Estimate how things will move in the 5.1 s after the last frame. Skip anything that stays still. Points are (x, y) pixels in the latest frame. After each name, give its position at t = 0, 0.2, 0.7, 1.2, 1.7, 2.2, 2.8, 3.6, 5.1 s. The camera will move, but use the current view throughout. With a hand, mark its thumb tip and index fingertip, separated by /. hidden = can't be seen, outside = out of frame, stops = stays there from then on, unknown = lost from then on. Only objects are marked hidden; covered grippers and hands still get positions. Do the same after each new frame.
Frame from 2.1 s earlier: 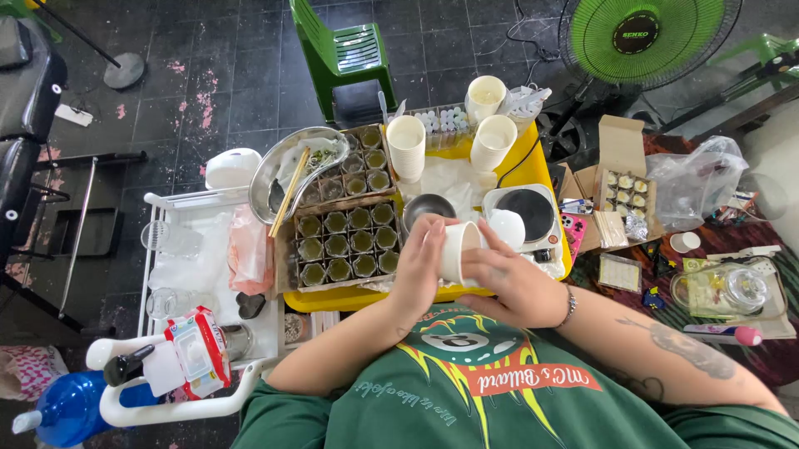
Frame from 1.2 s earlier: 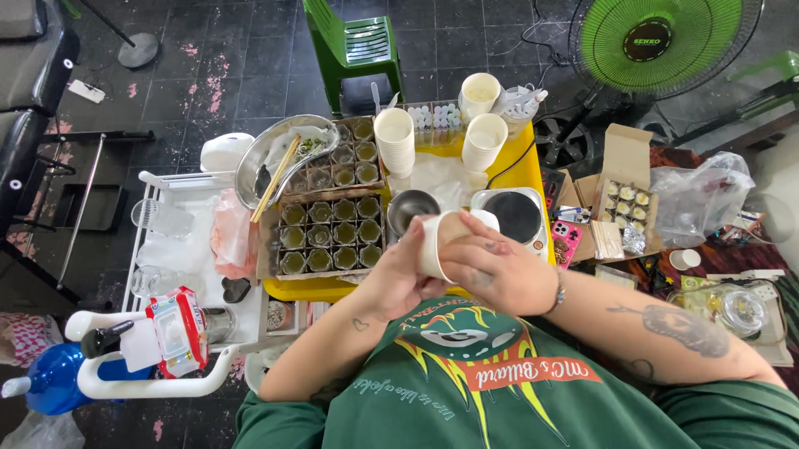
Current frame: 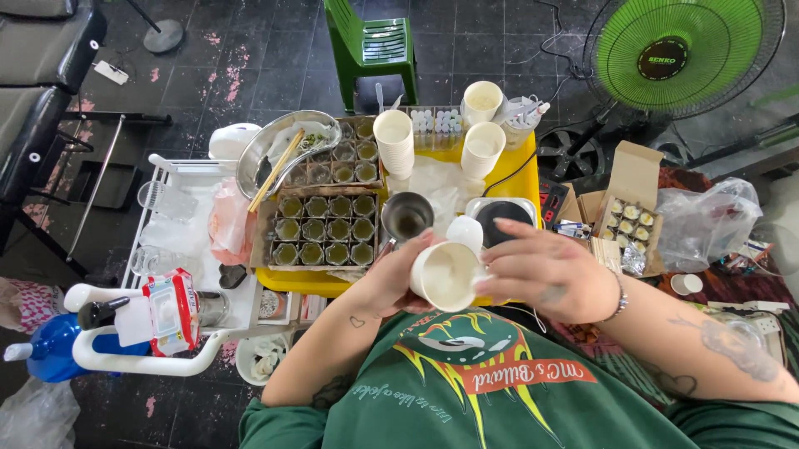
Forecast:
white paper cup: (447, 276) (442, 275) (437, 251) (437, 239) (447, 260) (432, 256) (415, 226) hidden (398, 104)
crumpled white tissue: (479, 279) hidden hidden hidden (483, 235) hidden hidden hidden (529, 266)
left hand: (427, 229)/(463, 257) (419, 235)/(448, 251) (402, 234)/(435, 227) (436, 250)/(438, 237) (441, 276)/(428, 265) (431, 294)/(438, 280) (419, 274)/(420, 262) (420, 281)/(431, 267) (405, 133)/(397, 131)
right hand: (507, 285)/(478, 281) (488, 288)/(456, 284) (474, 288)/(447, 269) (441, 272)/(430, 242) (516, 231)/(518, 208) (453, 240)/(443, 214) (424, 244)/(421, 208) (419, 233)/(417, 214) (536, 225)/(505, 225)

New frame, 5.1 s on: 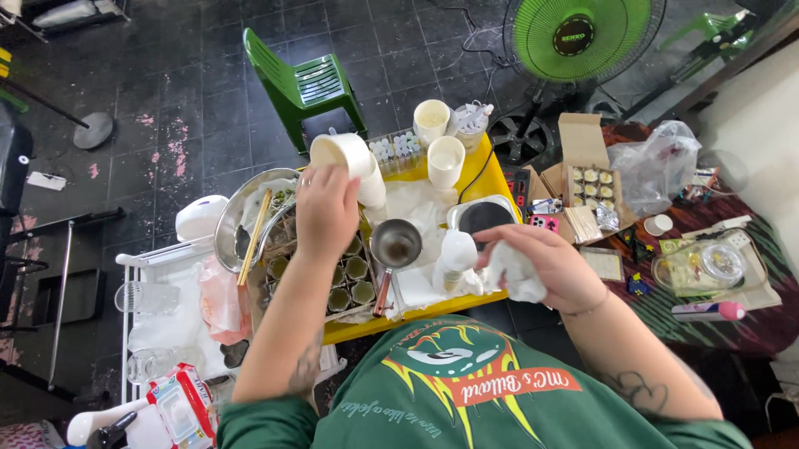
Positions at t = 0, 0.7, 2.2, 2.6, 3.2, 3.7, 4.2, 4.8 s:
white paper cup: (446, 156) (446, 156) (387, 138) (378, 153) (419, 219) (444, 259) (431, 254) (436, 204)
crumpled white tissue: (516, 272) (542, 293) (532, 293) (551, 269) hidden hidden (518, 282) hidden
left hand: (357, 179)/(348, 180) (399, 162)/(386, 149) (377, 139)/(377, 139) (374, 167)/(367, 163) (426, 241)/(419, 208) (453, 298)/(439, 288) (430, 282)/(433, 276) (433, 228)/(428, 205)
right hand: (508, 231)/(479, 239) (541, 266)/(527, 253) (530, 267)/(515, 258) (557, 241)/(537, 229) (440, 255)/(425, 233) (469, 246)/(445, 228) (499, 251)/(496, 261) (436, 283)/(441, 236)

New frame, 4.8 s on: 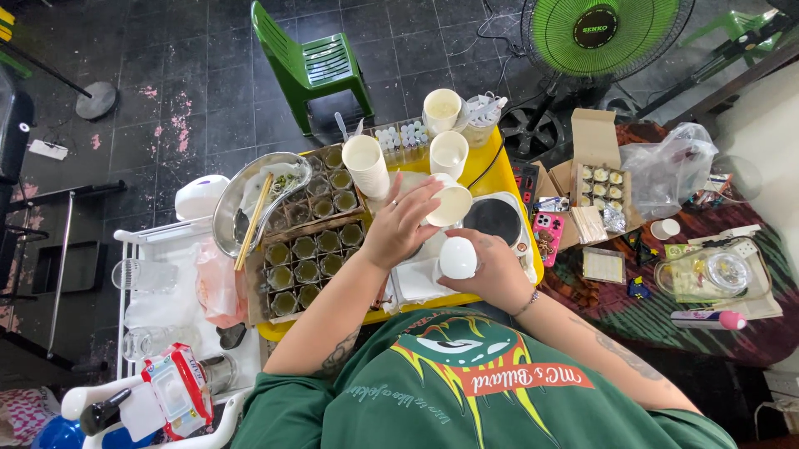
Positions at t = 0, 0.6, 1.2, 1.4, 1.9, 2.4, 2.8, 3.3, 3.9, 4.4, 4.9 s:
white paper cup: (447, 202) (449, 204) (418, 250) (431, 267) (443, 264) (432, 251) (435, 250) (445, 267) (442, 267) (434, 248) (436, 244)
crumpled white tissue: hidden hidden (523, 218) (464, 262) hidden hidden hidden hidden hidden hidden (458, 270)
left hand: (441, 226)/(438, 202) (444, 229)/(442, 201) (424, 278)/(394, 221) (421, 279)/(430, 239) (444, 249)/(443, 234) (423, 245)/(426, 223) (420, 239)/(429, 227) (428, 234)/(448, 240) (419, 233)/(451, 241) (406, 230)/(425, 229) (430, 263)/(423, 223)
right hand: (441, 281)/(449, 233) (442, 281)/(448, 235) (516, 229)/(536, 204) (458, 275)/(450, 274) (470, 299)/(447, 282) (450, 297)/(438, 265) (451, 287)/(443, 271) (452, 301)/(446, 288) (446, 302)/(447, 287) (430, 276)/(429, 253) (439, 276)/(438, 256)

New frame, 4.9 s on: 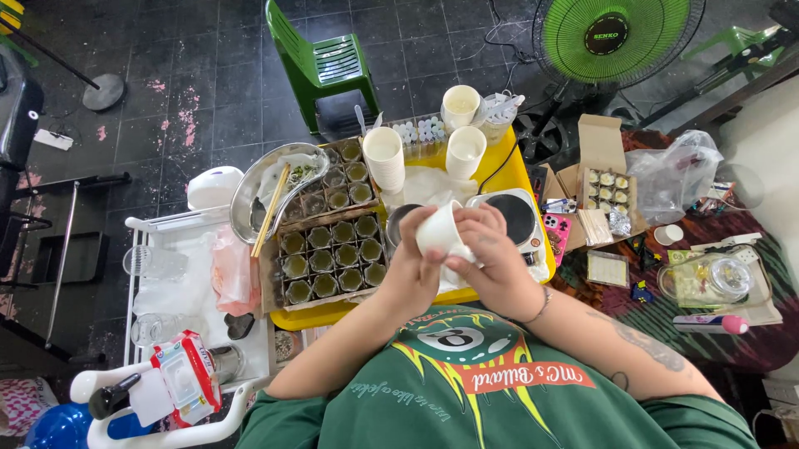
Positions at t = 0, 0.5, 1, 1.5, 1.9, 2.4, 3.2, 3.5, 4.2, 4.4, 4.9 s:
white paper cup: (442, 233) (443, 232) (444, 260) (444, 245) (445, 234) (447, 264) (447, 248) (444, 247) (436, 226) (452, 236) (466, 241)
left hand: (436, 251)/(429, 213) (404, 236)/(426, 208) (427, 229)/(454, 263) (418, 220)/(449, 244) (417, 246)/(440, 222) (432, 231)/(460, 257) (437, 242)/(439, 223) (448, 271)/(427, 220) (452, 247)/(415, 213) (460, 266)/(458, 244) (476, 271)/(465, 237)
right hand: (444, 265)/(444, 245) (454, 268)/(455, 247) (459, 287)/(448, 279) (446, 279)/(441, 260) (447, 267)/(446, 246) (469, 287)/(450, 279) (474, 277)/(459, 272) (475, 273)/(457, 260) (482, 254)/(462, 227) (484, 247)/(467, 227) (484, 248)/(488, 209)

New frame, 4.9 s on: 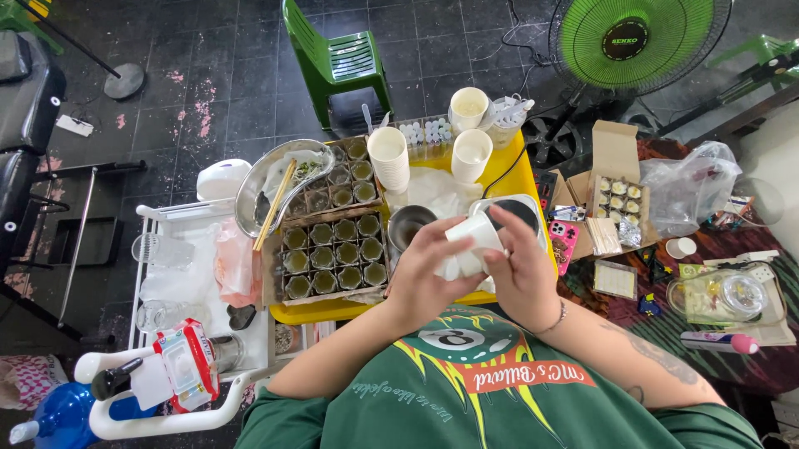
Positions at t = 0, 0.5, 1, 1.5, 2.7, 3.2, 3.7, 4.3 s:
white paper cup: (472, 244) (475, 246) (457, 255) (485, 294) (396, 136) (387, 145) stops
white paper cup: (472, 150) (472, 150) (472, 150) (472, 150) (472, 150) (470, 145) (467, 128) (487, 191)
crumpled white tissue: hidden hidden hidden hidden (570, 298) (586, 290) (588, 284) (537, 209)
left hand: (480, 275)/(470, 241) (454, 250)/(466, 231) (431, 235)/(462, 277) (463, 307)/(488, 255) (415, 157)/(395, 126) (454, 169)/(467, 163) (470, 158)/(455, 155) (474, 215)/(472, 206)
right hand: (489, 253)/(496, 213) (494, 264)/(506, 245) (468, 293)/(472, 288) (530, 273)/(521, 233) (606, 263)/(596, 253) (621, 251)/(607, 243) (618, 242)/(605, 233) (544, 209)/(561, 191)

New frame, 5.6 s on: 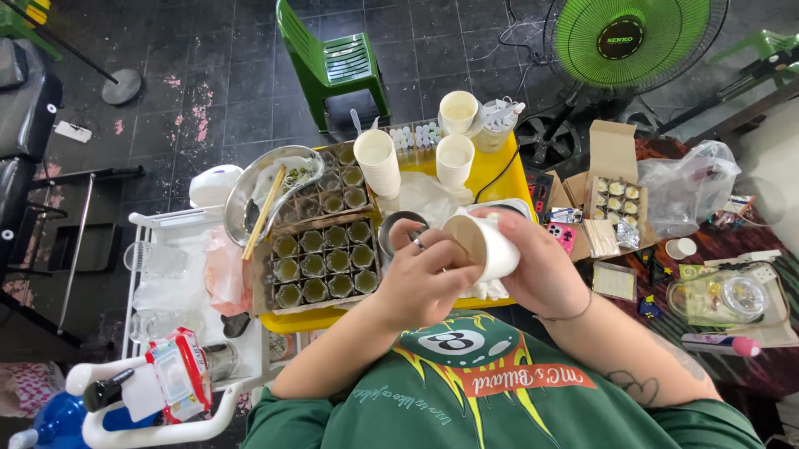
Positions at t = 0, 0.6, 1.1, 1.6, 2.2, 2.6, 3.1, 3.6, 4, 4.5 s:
white paper cup: (482, 247) (457, 268) (403, 298) (412, 296) (457, 272) (453, 253) (466, 266) (459, 265) (439, 256) (441, 258)
crumpled white tissue: (491, 287) (483, 253) (412, 288) (441, 276) (496, 264) (501, 261) (491, 291) (491, 266) hidden hidden
left hand: (462, 280)/(483, 279) (443, 298)/(437, 287) (400, 321)/(418, 304) (400, 326)/(392, 325) (457, 320)/(441, 298) (466, 289)/(432, 234) (488, 291)/(466, 240) (476, 301)/(464, 226) (462, 285)/(438, 223) (471, 294)/(441, 241)
right hand: (506, 219)/(472, 216) (466, 277)/(452, 233) (411, 328)/(401, 280) (424, 304)/(406, 256) (471, 295)/(460, 239) (487, 280)/(479, 228) (486, 280)/(473, 276) (499, 279)/(489, 256) (478, 297)/(453, 270) (471, 327)/(440, 279)

